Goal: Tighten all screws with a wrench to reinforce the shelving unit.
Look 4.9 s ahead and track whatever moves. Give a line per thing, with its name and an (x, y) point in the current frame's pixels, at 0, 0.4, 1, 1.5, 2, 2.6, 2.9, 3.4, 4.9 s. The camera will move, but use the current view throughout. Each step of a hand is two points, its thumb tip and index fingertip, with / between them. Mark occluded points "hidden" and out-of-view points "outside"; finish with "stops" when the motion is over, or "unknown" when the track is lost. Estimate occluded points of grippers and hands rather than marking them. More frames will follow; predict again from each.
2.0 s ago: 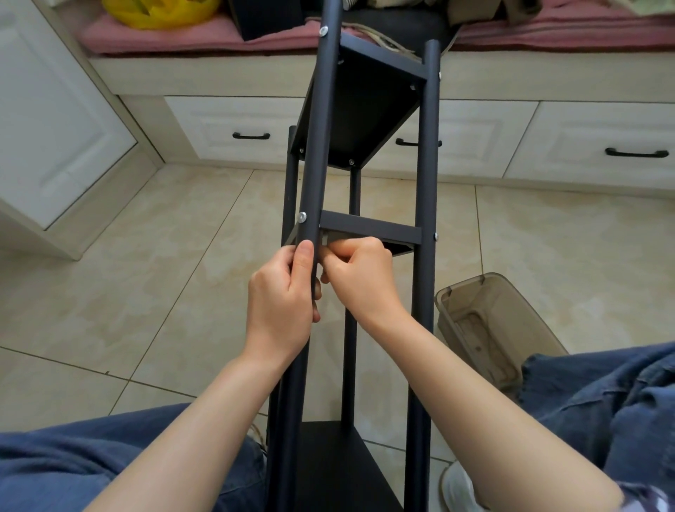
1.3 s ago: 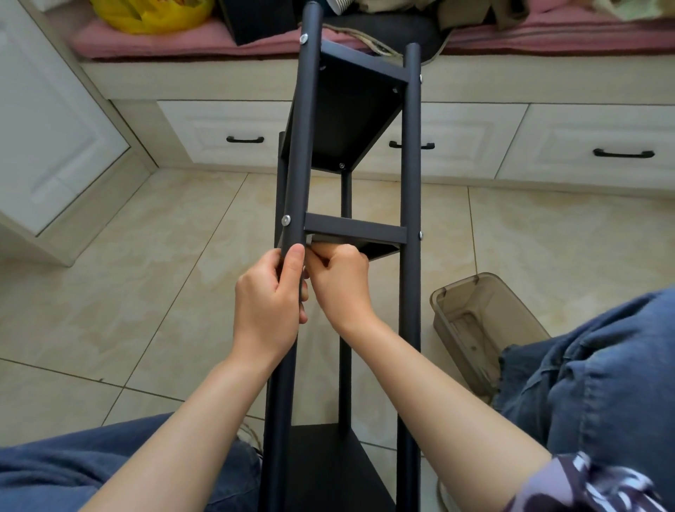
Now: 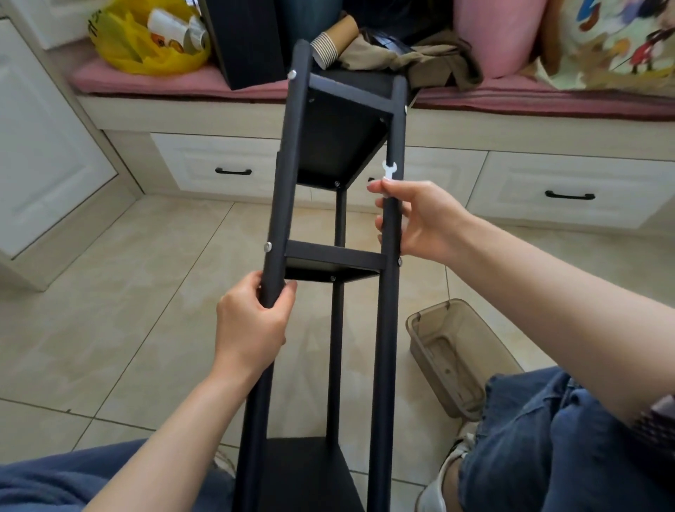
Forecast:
black three-tier shelving unit: (329, 260) (314, 245) (322, 247) (315, 246) (311, 241) (315, 254) (316, 259) (311, 269) (342, 274)
small silver wrench: (389, 177) (360, 133) (321, 136) (293, 136) (320, 160) (339, 280) (325, 282) (299, 289) (304, 285)
left hand: (291, 280)/(286, 295) (267, 268)/(262, 293) (260, 271)/(252, 273) (343, 289)/(335, 294) (312, 279)/(307, 289) (308, 279)/(308, 294) (296, 280)/(304, 299) (272, 286)/(287, 309) (286, 290)/(301, 315)
right hand: (378, 184)/(363, 191) (351, 149)/(334, 159) (313, 154)/(303, 168) (280, 154)/(268, 167) (313, 176)/(300, 188) (340, 290)/(332, 312) (322, 290)/(316, 314) (302, 294)/(301, 317) (299, 288)/(296, 314)

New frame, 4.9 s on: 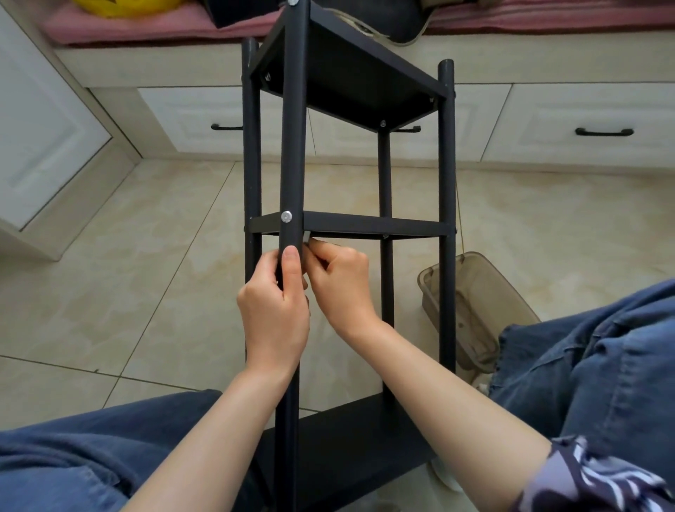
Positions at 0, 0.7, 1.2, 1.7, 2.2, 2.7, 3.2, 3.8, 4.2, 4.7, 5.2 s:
black three-tier shelving unit: (346, 225) (354, 226) (354, 229) (359, 230) (357, 231) (356, 229) (364, 232) (360, 233) (365, 233) (368, 229) (354, 204)
small silver wrench: (306, 240) (319, 245) (313, 243) (313, 239) (329, 246) (319, 243) (317, 240) (370, 249) (473, 175) (472, 168) (466, 55)
left hand: (285, 244)/(303, 271) (292, 246)/(306, 278) (288, 245)/(308, 271) (288, 246)/(308, 278) (297, 246)/(308, 281) (296, 248)/(309, 275) (299, 249)/(312, 275) (318, 255)/(310, 275) (317, 255)/(312, 277) (303, 253)/(300, 273) (250, 238)/(259, 249)
right hand: (301, 243)/(300, 271) (324, 252)/(328, 270) (311, 245)/(310, 273) (310, 244)/(308, 271) (329, 255)/(325, 272) (320, 249)/(321, 274) (316, 246)/(310, 263) (369, 257)/(366, 277) (469, 182)/(458, 193) (462, 181)/(458, 187) (457, 79)/(441, 94)

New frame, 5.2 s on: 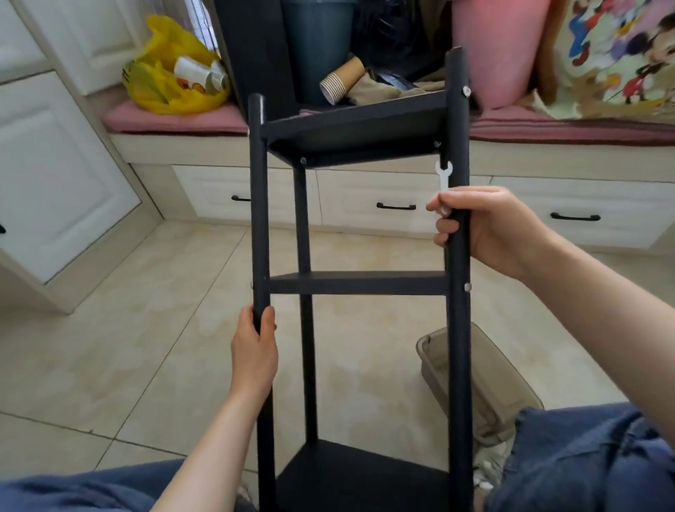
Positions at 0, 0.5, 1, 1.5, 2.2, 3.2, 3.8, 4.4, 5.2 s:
black three-tier shelving unit: (361, 283) (360, 266) (348, 272) (343, 281) (342, 282) (339, 292) (347, 293) (354, 295) (359, 293)
small silver wrench: (444, 186) (367, 161) (324, 173) (307, 188) (350, 306) (320, 312) (326, 311) (327, 310) (332, 312)
left hand: (269, 306)/(275, 315) (351, 303)/(347, 291) (363, 313)/(362, 318) (346, 314)/(348, 334) (320, 302)/(327, 329) (302, 314)/(309, 349) (314, 316)/(315, 348) (319, 315)/(326, 350) (323, 315)/(325, 354)
right hand: (439, 200)/(428, 210) (358, 180)/(345, 190) (318, 188)/(305, 197) (302, 204)/(293, 215) (352, 314)/(345, 330) (326, 315)/(322, 329) (328, 317)/(326, 328) (326, 317)/(327, 337) (336, 319)/(344, 335)

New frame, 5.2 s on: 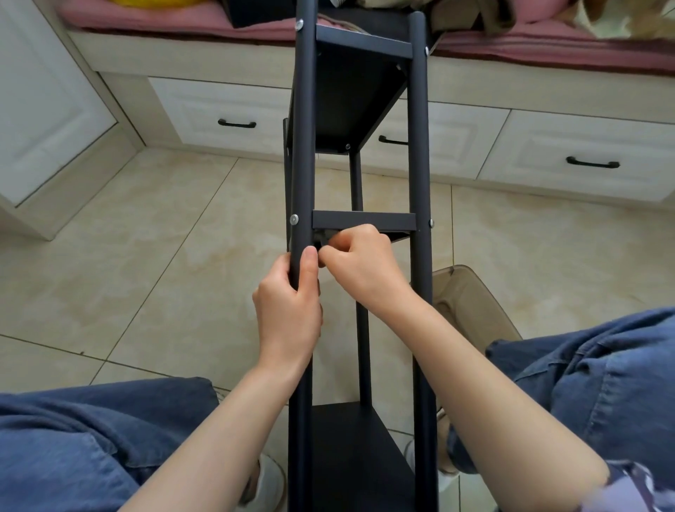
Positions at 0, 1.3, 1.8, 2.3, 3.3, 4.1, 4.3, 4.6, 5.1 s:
small silver wrench: (322, 243) (329, 246) (325, 241) (318, 237) (321, 243) (311, 237) (309, 237) (314, 240) (374, 227)
left hand: (310, 242)/(311, 285) (306, 245)/(309, 281) (308, 245)/(312, 281) (304, 246)/(309, 282) (303, 247)/(311, 281) (299, 248)/(306, 284) (296, 247)/(304, 281) (297, 246)/(303, 282) (316, 247)/(310, 276)
right hand: (326, 250)/(334, 268) (335, 260)/(331, 276) (329, 246)/(325, 271) (316, 242)/(314, 264) (323, 251)/(320, 272) (308, 244)/(308, 267) (307, 244)/(305, 261) (313, 249)/(312, 272) (373, 242)/(372, 248)

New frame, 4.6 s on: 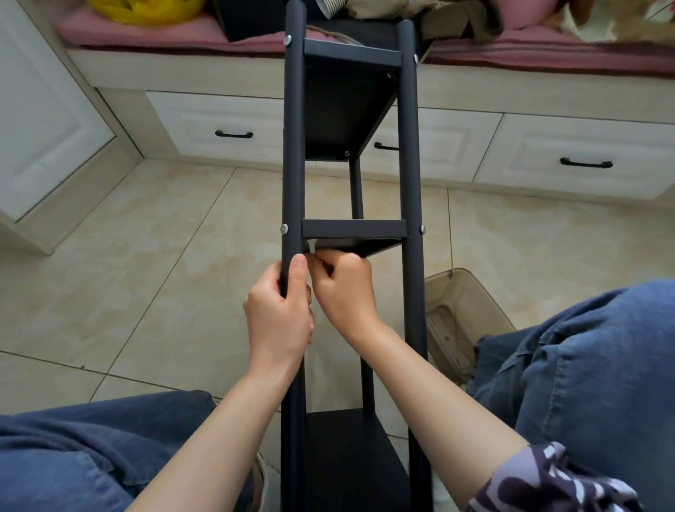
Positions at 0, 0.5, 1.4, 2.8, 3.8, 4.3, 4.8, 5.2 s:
black three-tier shelving unit: (346, 230) (340, 234) (331, 215) (324, 215) (328, 220) (319, 227) (331, 240) (330, 240)
small silver wrench: (312, 247) (370, 233) (387, 76) (298, 95) (377, 221) (343, 266) (325, 255) (323, 256)
left hand: (295, 254)/(302, 289) (314, 254)/(308, 283) (283, 244)/(281, 271) (361, 268)/(348, 283) (347, 253)/(345, 273) (315, 245)/(316, 276) (313, 253)/(319, 285) (312, 253)/(319, 283)
right hand: (311, 256)/(310, 279) (370, 247)/(369, 254) (375, 97)/(360, 107) (295, 117)/(284, 124) (379, 228)/(367, 242) (340, 274)/(331, 285) (321, 264)/(313, 286) (320, 265)/(330, 289)

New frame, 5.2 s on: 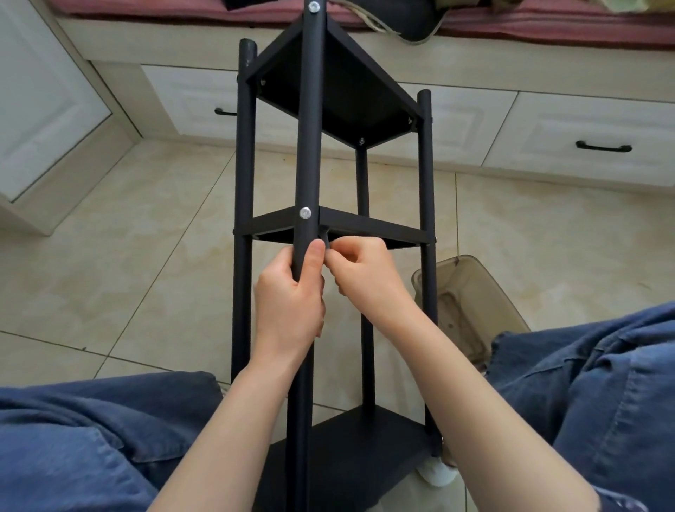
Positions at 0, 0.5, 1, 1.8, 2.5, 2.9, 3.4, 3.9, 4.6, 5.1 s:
black three-tier shelving unit: (333, 224) (334, 225) (342, 227) (338, 226) (337, 228) (340, 229) (341, 228) (342, 226) (348, 230) (351, 231)
small silver wrench: (326, 241) (321, 238) (317, 236) (318, 242) (307, 237) (302, 234) (313, 248) (317, 239) stops
left hand: (314, 238)/(321, 270) (309, 238)/(316, 275) (309, 239)/(314, 280) (295, 237)/(303, 275) (279, 236)/(291, 279) (279, 237)/(290, 283) (283, 236)/(293, 280) (284, 236)/(299, 278) (289, 238)/(301, 283) (293, 242)/(301, 285)
right hand: (323, 250)/(333, 276) (317, 242)/(321, 270) (311, 244)/(310, 261) (319, 251)/(315, 269) (307, 244)/(306, 273) (299, 241)/(294, 262) (311, 263)/(306, 278) (318, 248)/(317, 267) (312, 239)/(306, 260) (312, 241)/(307, 261)

